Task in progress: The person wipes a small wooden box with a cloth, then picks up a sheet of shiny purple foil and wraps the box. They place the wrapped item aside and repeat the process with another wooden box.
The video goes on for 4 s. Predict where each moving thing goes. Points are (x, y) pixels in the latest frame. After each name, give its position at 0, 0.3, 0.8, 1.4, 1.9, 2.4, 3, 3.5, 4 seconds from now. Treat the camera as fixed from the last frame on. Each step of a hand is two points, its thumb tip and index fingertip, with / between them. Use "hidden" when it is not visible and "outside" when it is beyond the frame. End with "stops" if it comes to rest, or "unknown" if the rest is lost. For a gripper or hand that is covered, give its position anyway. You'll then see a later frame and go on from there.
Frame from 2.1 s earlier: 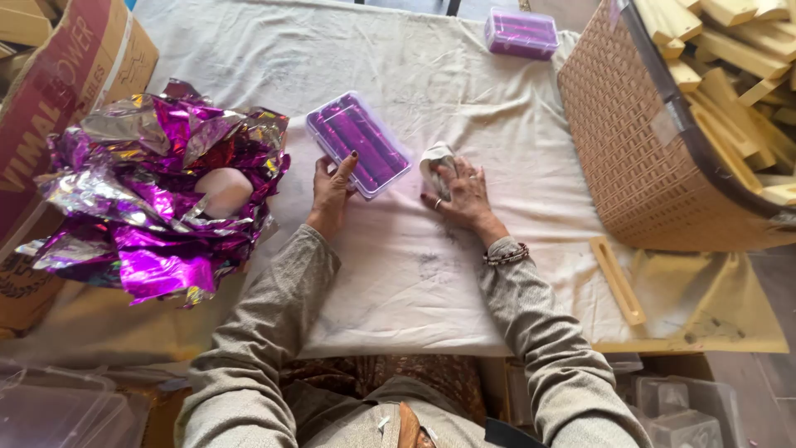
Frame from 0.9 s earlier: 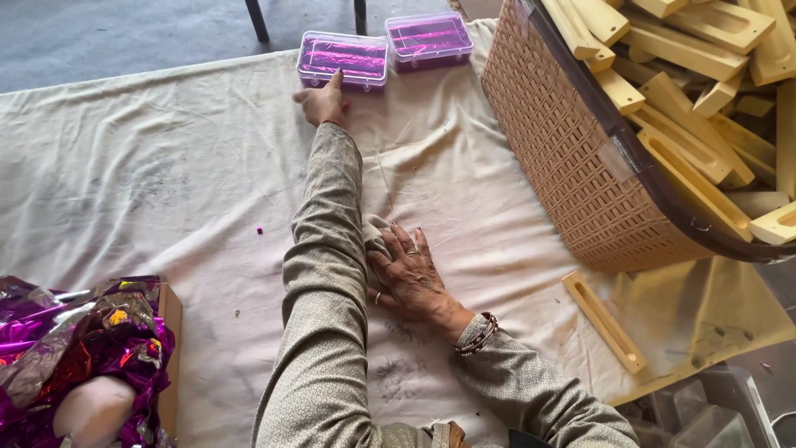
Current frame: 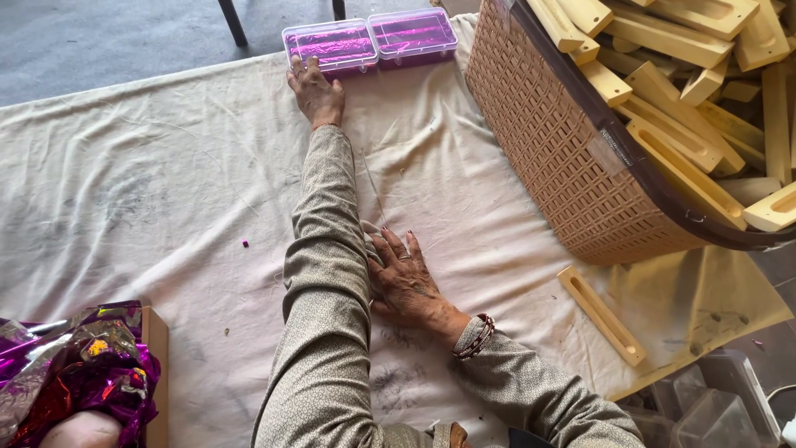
clear plastic box with purple contents: (330, 47) (372, 52) stops
white wiping cloth: (372, 241) (378, 239) (450, 236) (563, 271) outside (494, 334) (430, 309) stops
left hand: (337, 81)/(309, 55) (369, 95)/(318, 66) (441, 215)/(441, 178) outside (433, 304)/(427, 274) (379, 324)/(376, 298) (349, 326)/(344, 298) (352, 316)/(347, 291) (356, 324)/(352, 298)
right hand: (359, 297)/(354, 243) (367, 295)/(360, 239) (454, 273)/(455, 248) (558, 301)/(564, 280) outside (484, 384)/(497, 353) (685, 264)/(691, 256) outside outside

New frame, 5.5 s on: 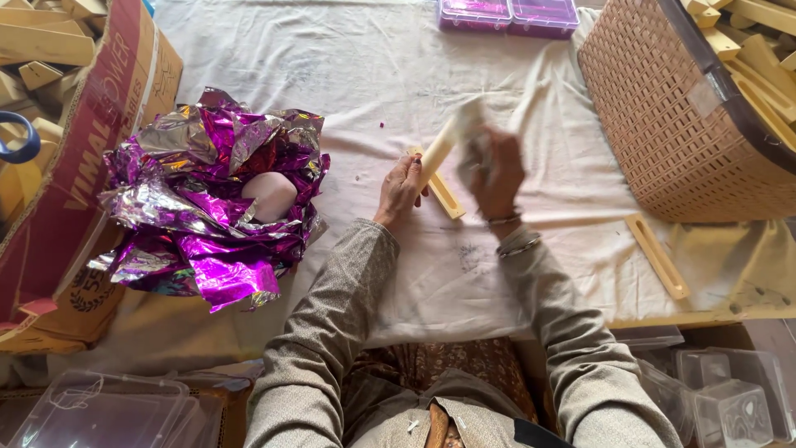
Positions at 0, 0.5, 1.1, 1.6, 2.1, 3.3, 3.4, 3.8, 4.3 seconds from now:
white wiping cloth: (474, 131) (511, 147) (469, 166) (410, 199) (433, 183) (495, 151) (510, 128) (466, 156) (427, 170)
grooved wooden box half: (437, 152) (462, 175) (443, 189) (465, 166) (396, 132) (381, 156) stops
grooved wooden box half: (440, 189) (440, 189) (440, 189) (440, 189) (440, 189) (458, 184) (448, 173) (448, 191) (459, 171)
left hand: (416, 163)/(424, 159) (440, 181)/(450, 181) (436, 177)/(446, 180) (429, 181)/(438, 182) (389, 151)/(385, 148) (443, 185)/(449, 189) (433, 179)/(444, 185) (436, 180)/(447, 187) (437, 186)/(441, 193)
right hand: (472, 140)/(475, 135) (534, 126)/(527, 144) (466, 140)/(478, 153) (405, 192)/(418, 180) (419, 193)/(440, 172) (512, 133)/(505, 148) (524, 131)/(519, 137) (465, 147)/(473, 157) (429, 169)/(439, 169)

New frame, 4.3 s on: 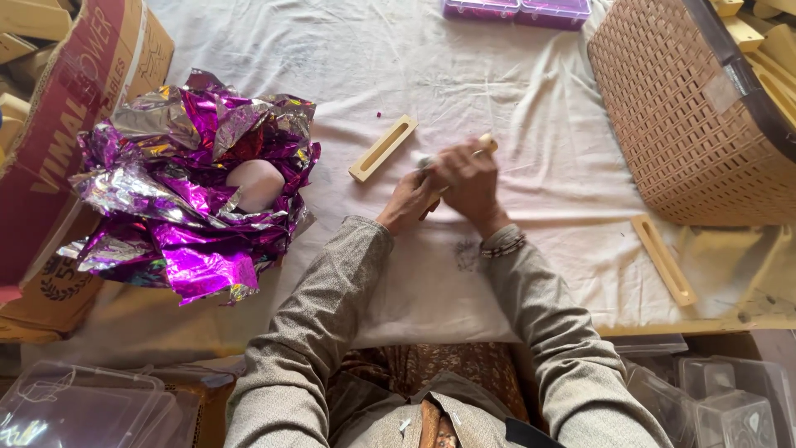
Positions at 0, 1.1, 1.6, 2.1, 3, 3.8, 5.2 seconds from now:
white wiping cloth: (427, 164) (463, 159) (422, 181) (487, 155) (505, 144) (524, 135) (496, 157)
grooved wooden box half: (382, 147) (382, 147) (382, 147) (382, 147) (396, 144) (471, 165) (449, 163)
grooved wooden box half: (458, 165) (443, 172) (480, 160) (451, 167) (450, 179) stops
left hand: (437, 182)/(441, 189) (436, 178)/(434, 174) (437, 179)/(441, 184) (436, 171)/(441, 176) (393, 168)/(373, 150) (449, 178)/(460, 183) (422, 156)/(423, 153)
right hand: (429, 164)/(439, 164) (465, 164)/(459, 146) (416, 195)/(424, 177) (480, 143)/(484, 144) (504, 130)/(508, 140) (535, 124)/(523, 135) (479, 155)/(479, 141)

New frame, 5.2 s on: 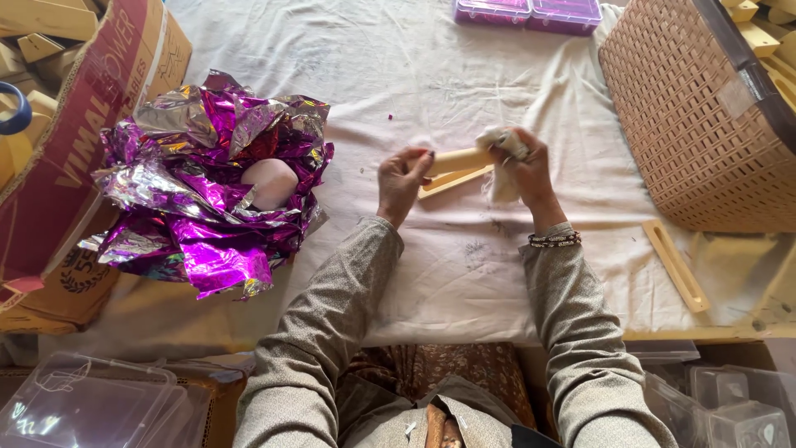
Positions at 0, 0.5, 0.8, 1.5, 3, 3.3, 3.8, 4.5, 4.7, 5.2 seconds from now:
white wiping cloth: (502, 157) (434, 187) (493, 151) (492, 150) (507, 149) (481, 154) (490, 170) (436, 174) (454, 174) (438, 181)
grooved wooden box half: (455, 161) (487, 159) (469, 177) (432, 154) (415, 161) stops
grooved wooden box half: (455, 180) (455, 180) (455, 180) (455, 180) (478, 182) (450, 138) (444, 154) (482, 156) (465, 178) (478, 158)
left hand: (428, 154)/(430, 152) (452, 183)/(457, 178) (457, 178)/(463, 183) (440, 171)/(425, 157) (463, 186)/(466, 184) (442, 161)/(444, 149) (427, 156)/(410, 138) (443, 188)/(448, 188) (454, 184)/(460, 193) (437, 180)/(448, 178)
right hand: (486, 155)/(485, 140) (432, 190)/(440, 175) (496, 138)/(500, 149) (489, 151)/(499, 142) (507, 141)/(504, 144) (497, 141)/(485, 139) (474, 173)/(471, 156) (440, 186)/(452, 162) (446, 169)/(455, 163) (436, 178)/(443, 176)

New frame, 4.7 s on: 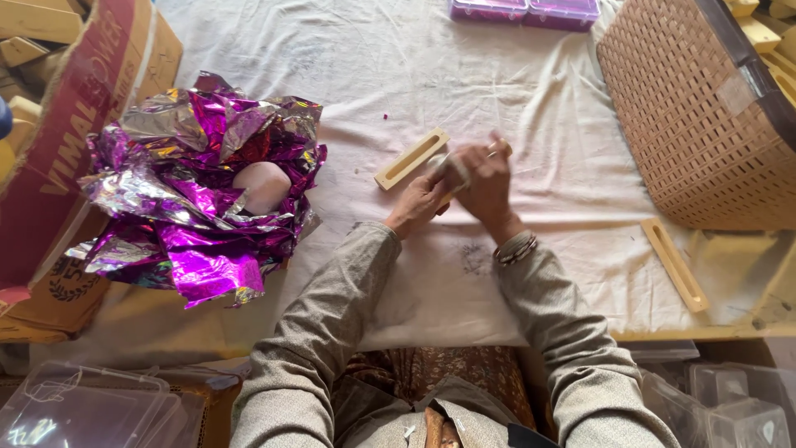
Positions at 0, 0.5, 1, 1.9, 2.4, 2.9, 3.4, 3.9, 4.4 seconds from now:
white wiping cloth: (448, 171) (431, 178) (511, 139) (505, 150) (428, 183) (511, 149) (498, 143) (500, 130) (455, 169)
grooved wooden box half: (410, 159) (410, 159) (410, 159) (416, 154) (481, 159) (434, 140) (450, 166) (453, 159) (479, 155)
grooved wooden box half: (458, 174) (470, 154) (456, 162) (446, 166) stops
left hand: (449, 181)/(454, 189) (431, 177)/(443, 175) (438, 167)/(448, 176) (408, 172)/(391, 148) (440, 178)/(441, 175) (414, 155)/(413, 142) (417, 180)/(424, 159) (442, 175)/(438, 164) (454, 186)/(453, 194)
right hand: (440, 165)/(449, 159) (429, 175)/(437, 173) (512, 124)/(515, 127) (501, 128)/(511, 137) (423, 186)/(429, 172) (520, 125)/(528, 132) (490, 137)/(507, 132) (496, 142)/(508, 126) (443, 163)/(450, 161)

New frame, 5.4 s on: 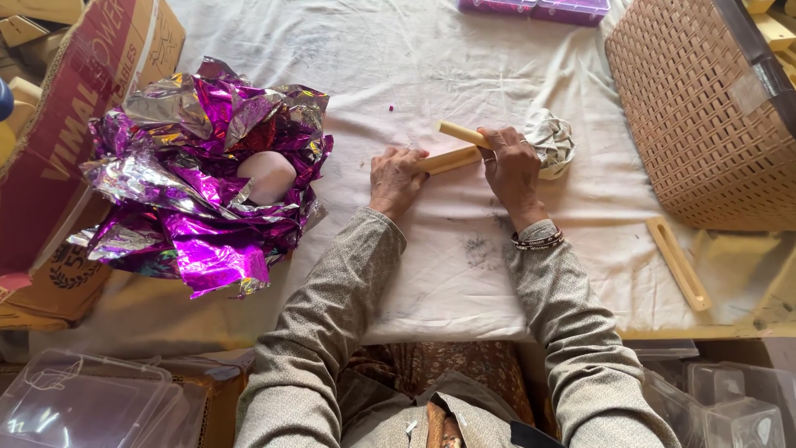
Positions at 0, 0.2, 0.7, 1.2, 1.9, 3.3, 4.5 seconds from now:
white wiping cloth: (550, 143) (550, 143) (550, 143) (550, 143) (550, 143) (550, 143) (537, 127)
grooved wooden box half: (445, 161) (442, 164) (441, 169) (444, 170) (441, 160) (445, 159) (486, 172)
grooved wooden box half: (470, 137) (456, 142) (448, 158) (450, 159) (447, 150) (451, 150) (493, 166)
left hand: (428, 176)/(427, 155) (430, 171)/(422, 139) (440, 170)/(431, 154) (439, 174)/(432, 150) (434, 167)/(431, 140) (422, 168)/(421, 149) (461, 173)/(471, 190)
right hand: (477, 142)/(479, 129) (466, 152)/(464, 137) (454, 174)/(447, 145) (454, 179)/(447, 148) (453, 165)/(449, 142) (505, 139)/(493, 121) (562, 124)/(545, 132)

